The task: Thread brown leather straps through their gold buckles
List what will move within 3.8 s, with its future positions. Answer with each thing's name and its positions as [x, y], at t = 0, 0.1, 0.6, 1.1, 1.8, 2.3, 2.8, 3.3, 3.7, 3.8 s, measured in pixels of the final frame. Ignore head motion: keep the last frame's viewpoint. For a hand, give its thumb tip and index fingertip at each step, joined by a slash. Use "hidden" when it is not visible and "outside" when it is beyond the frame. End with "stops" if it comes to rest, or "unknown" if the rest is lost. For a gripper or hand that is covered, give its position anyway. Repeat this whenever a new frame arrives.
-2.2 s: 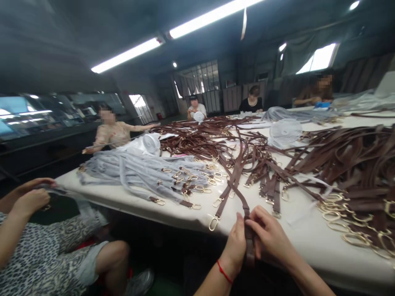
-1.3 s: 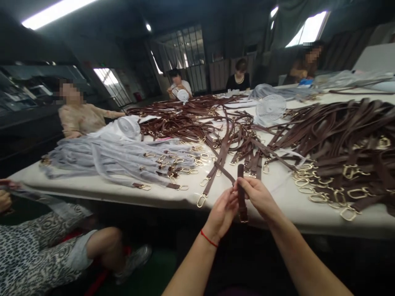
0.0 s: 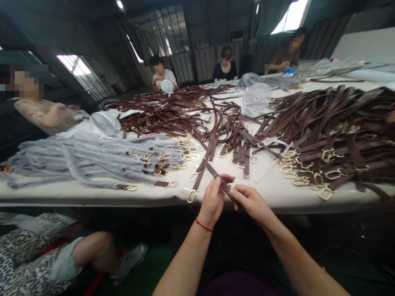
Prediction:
brown leather strap with gold buckle and clasps: [223, 185] [224, 185] [223, 187] [222, 186] [218, 184] [221, 183] [217, 181] [215, 185] [215, 182] [214, 178]
left hand: [220, 178]/[229, 177] [221, 179]/[228, 177] [222, 180]/[225, 183] [220, 180]/[226, 186] [213, 177]/[222, 177] [230, 186]/[229, 180] [222, 181]/[224, 176] [212, 175]/[216, 176] [210, 172]/[215, 175] [219, 176]/[217, 173]
right hand: [230, 191]/[236, 203] [230, 191]/[234, 202] [227, 190]/[230, 197] [226, 187]/[225, 193] [225, 185]/[224, 190] [229, 184]/[224, 191] [225, 186]/[225, 195] [223, 193]/[225, 200] [222, 187]/[226, 198] [223, 185]/[226, 197]

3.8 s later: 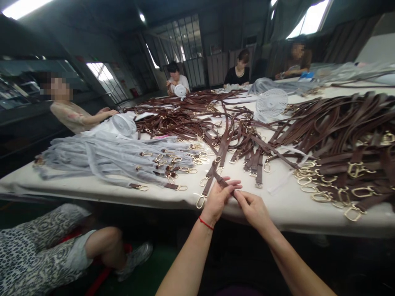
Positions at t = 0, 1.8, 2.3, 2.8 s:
brown leather strap with gold buckle and clasps: [225, 184] [270, 155] [245, 124] [198, 129]
right hand: [235, 193]/[237, 206] [279, 135]/[280, 134] [254, 91]/[255, 93] [194, 98]/[200, 105]

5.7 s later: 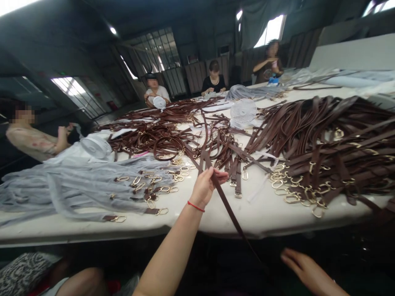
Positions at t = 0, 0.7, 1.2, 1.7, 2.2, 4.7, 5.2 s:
long brown leather strap: [223, 200] [262, 188] [261, 187] [259, 188] [237, 200] hidden hidden
short brown strap with gold buckle: hidden [236, 169] [224, 182] [199, 142] [216, 175] hidden hidden
left hand: [214, 167]/[218, 173] [242, 186]/[240, 180] [220, 185]/[225, 189] [202, 136]/[209, 134] [219, 179]/[220, 181] unknown

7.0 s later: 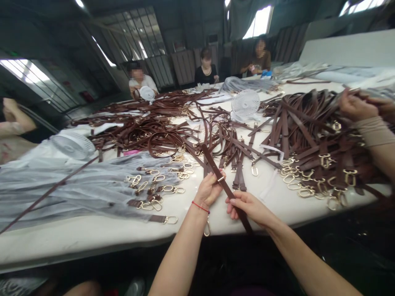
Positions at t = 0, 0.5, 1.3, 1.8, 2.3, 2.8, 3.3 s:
short brown strap with gold buckle: [215, 169] [217, 174] [218, 174] [219, 175] stops
left hand: [220, 173]/[220, 171] [224, 177]/[225, 174] [228, 181]/[227, 173] stops
right hand: [228, 198]/[227, 201] [226, 190]/[226, 193] [227, 171]/[228, 173] [226, 177]/[225, 176] [235, 170]/[233, 180] [228, 182]/[235, 197] [230, 180]/[234, 191]

